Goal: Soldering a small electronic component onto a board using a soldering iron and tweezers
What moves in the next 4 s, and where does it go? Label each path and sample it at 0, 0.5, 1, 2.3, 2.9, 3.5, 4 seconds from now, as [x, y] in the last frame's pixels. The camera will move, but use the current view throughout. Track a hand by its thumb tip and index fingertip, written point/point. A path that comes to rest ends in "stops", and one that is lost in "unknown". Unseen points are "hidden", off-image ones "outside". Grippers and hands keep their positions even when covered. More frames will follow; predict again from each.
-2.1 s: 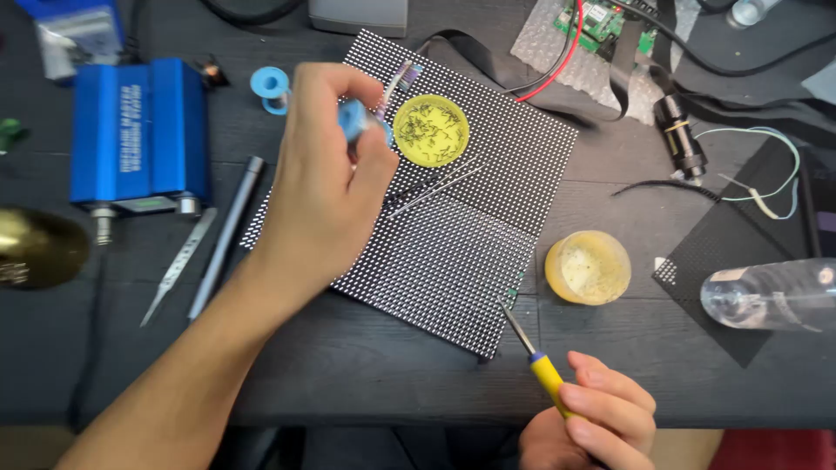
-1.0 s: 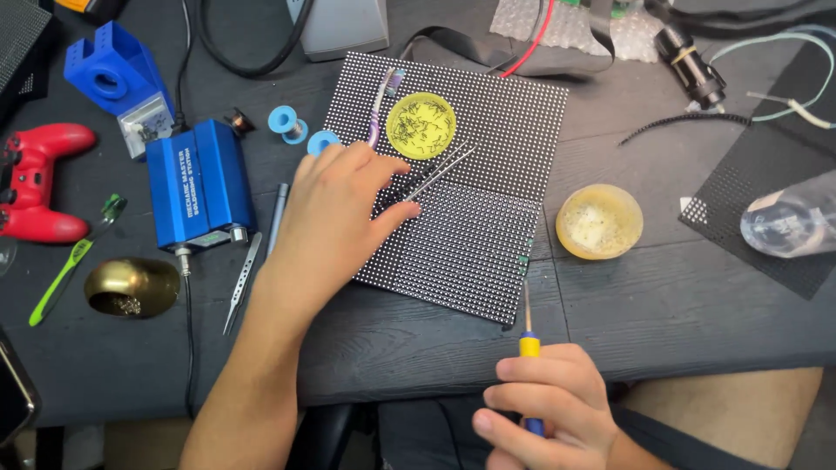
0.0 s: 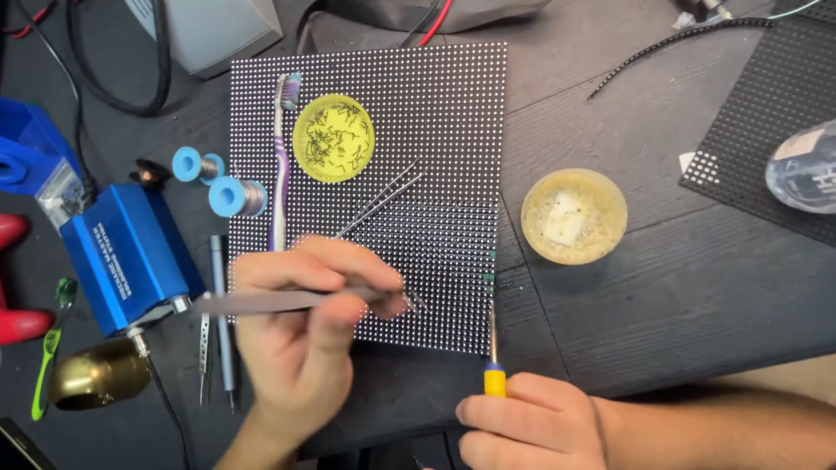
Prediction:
soldering iron with yellow and blue handle: [495, 385] [495, 375] [497, 370] [507, 362] stops
black tweezers: [298, 302] [408, 310] [436, 291] [439, 298] stops
left hand: [338, 307]/[321, 282] [467, 334]/[441, 306] [496, 306]/[460, 288] [501, 306]/[467, 292] [504, 309]/[474, 294] stops
right hand: [475, 438]/[487, 443] [485, 434]/[490, 440] [456, 435]/[485, 439] [506, 430]/[509, 438] [509, 435]/[502, 434] [483, 431]/[501, 441] [462, 431]/[502, 435]

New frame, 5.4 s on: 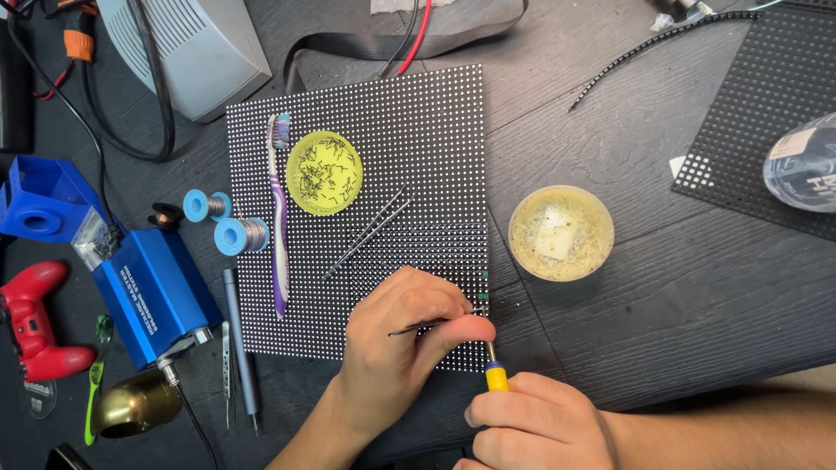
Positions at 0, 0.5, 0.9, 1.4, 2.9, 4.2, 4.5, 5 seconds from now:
soldering iron with yellow and blue handle: [498, 380] [498, 384] [498, 385] [498, 381] [507, 407] [500, 382] stops
right hand: [448, 457]/[497, 457] [452, 455]/[499, 460] [447, 457]/[498, 460] [447, 458]/[497, 464] [505, 451]/[511, 452] [458, 462]/[468, 469] stops

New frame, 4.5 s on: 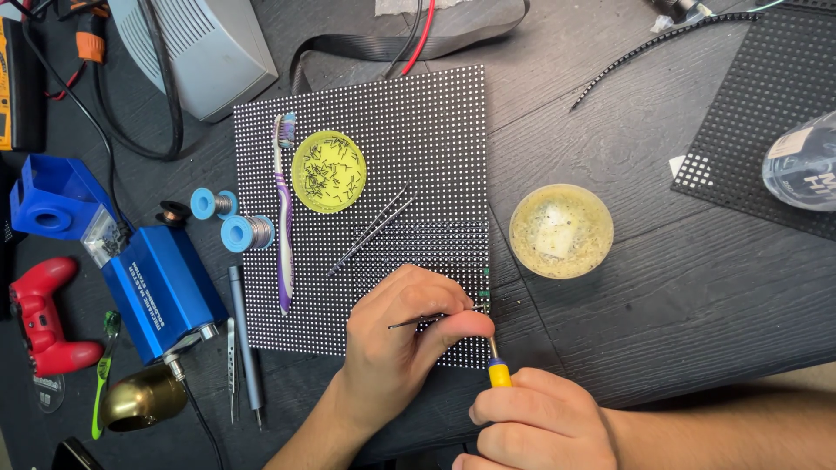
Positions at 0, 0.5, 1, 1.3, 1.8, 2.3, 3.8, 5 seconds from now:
soldering iron with yellow and blue handle: [499, 377] [500, 379] [504, 378] [503, 378] [504, 378] [504, 378] [504, 379] [509, 396]
right hand: [456, 453]/[468, 462] [455, 454]/[465, 462] [459, 454]/[459, 463] [457, 455]/[465, 459] [460, 454]/[464, 462] [460, 457]/[470, 463] [462, 457]/[468, 463] [508, 459]/outside

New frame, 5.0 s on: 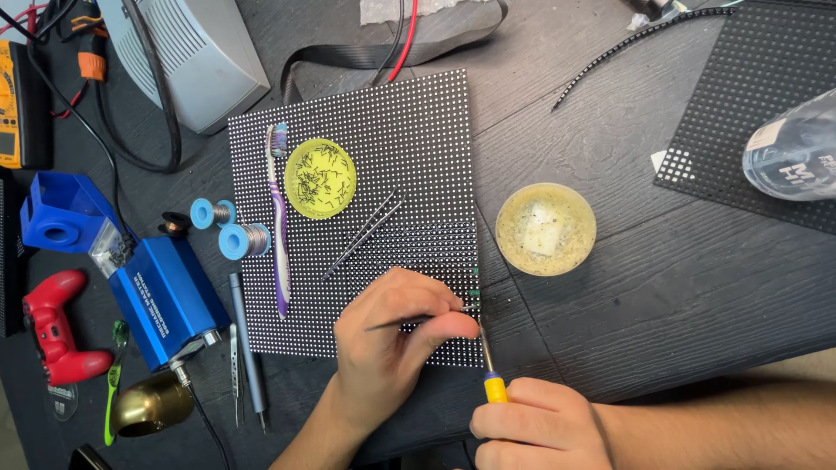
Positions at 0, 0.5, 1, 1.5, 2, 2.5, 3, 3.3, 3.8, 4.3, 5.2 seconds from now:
soldering iron with yellow and blue handle: [496, 390] [495, 390] [495, 390] [494, 389] [484, 405] outside outside outside outside outside outside
black tweezers: [417, 319] [421, 325] [421, 323] [420, 323] [340, 277] [291, 247] [254, 223] hidden hidden hidden [268, 262]
left hand: [474, 325]/[446, 315] [481, 331]/[448, 317] [481, 331]/[450, 318] [479, 331]/[449, 318] [354, 287]/[362, 280] [186, 263]/[145, 247] [260, 263]/[219, 271] [267, 276]/[215, 280] [170, 454]/outside outside outside
right hand: [494, 451]/[503, 463] [491, 454]/[502, 461] [480, 462]/[501, 465] [447, 469]/[496, 465] outside outside outside outside outside outside outside

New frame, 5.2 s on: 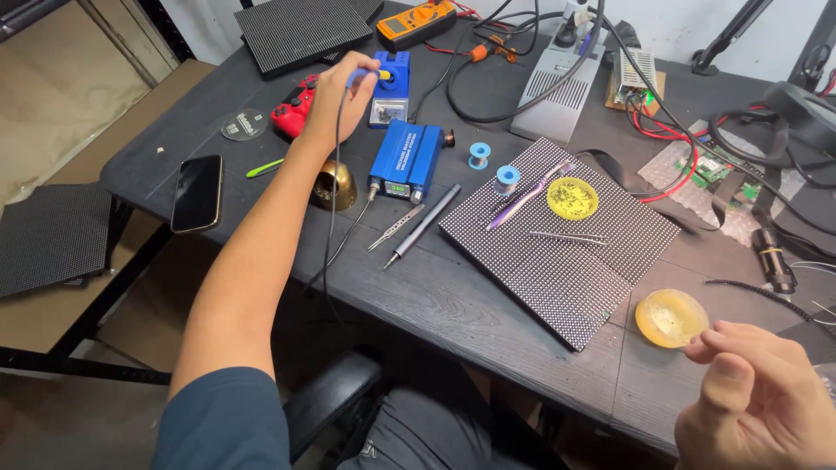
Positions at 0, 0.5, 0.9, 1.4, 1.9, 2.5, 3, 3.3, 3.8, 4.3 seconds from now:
soldering iron with yellow and blue handle: [371, 76] [398, 96] stops
small black spool of copper wire: [447, 137] [488, 187] [525, 233] [578, 299] [594, 306] [587, 313] [590, 324] stops
left hand: [371, 77]/[376, 71] [456, 117]/[456, 113] [501, 144]/[514, 135] [576, 288]/[608, 265] [577, 292]/[583, 243] [561, 258]/[570, 258] [576, 277]/[583, 253] [577, 277]/[586, 259] [564, 253]/[565, 261] [556, 248]/[561, 253]
right hand: [738, 354]/[720, 343] [767, 360]/[744, 345] [732, 354]/[727, 342] [595, 298]/[613, 254] [581, 276]/[591, 261] [574, 280]/[590, 264] [579, 286]/[588, 270] [580, 303]/[626, 264] [580, 305]/[609, 271] [574, 293]/[606, 274]

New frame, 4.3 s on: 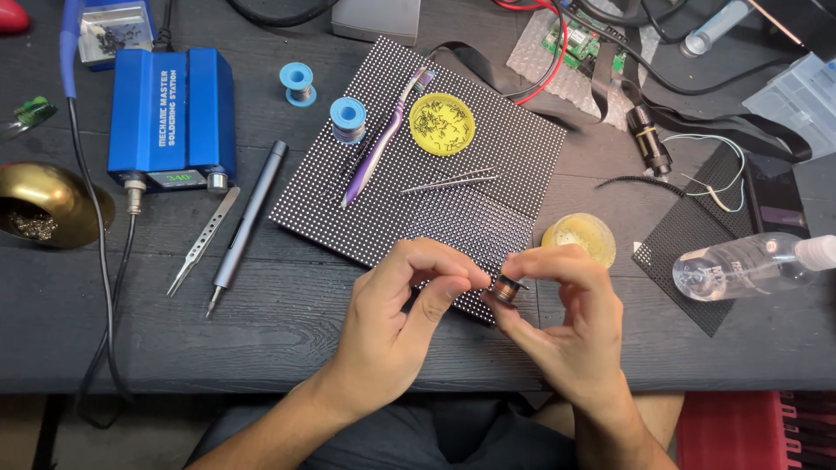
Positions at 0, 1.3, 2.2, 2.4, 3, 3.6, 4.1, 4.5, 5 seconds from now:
left hand: [458, 278]/[465, 276] [472, 299]/[473, 291] [479, 305]/[485, 300] [480, 305]/[489, 301] [493, 310]/[492, 301] [485, 301]/[488, 301] [487, 300]/[477, 302] [487, 311]/[492, 314] [510, 332]/[506, 341]
right hand: [488, 300]/[528, 271] [497, 296]/[516, 287] [495, 294]/[502, 277] [495, 291]/[503, 274] [494, 299]/[506, 283] [493, 293]/[492, 279] [493, 297]/[490, 267] [499, 288]/[500, 261] [496, 293]/[491, 260]

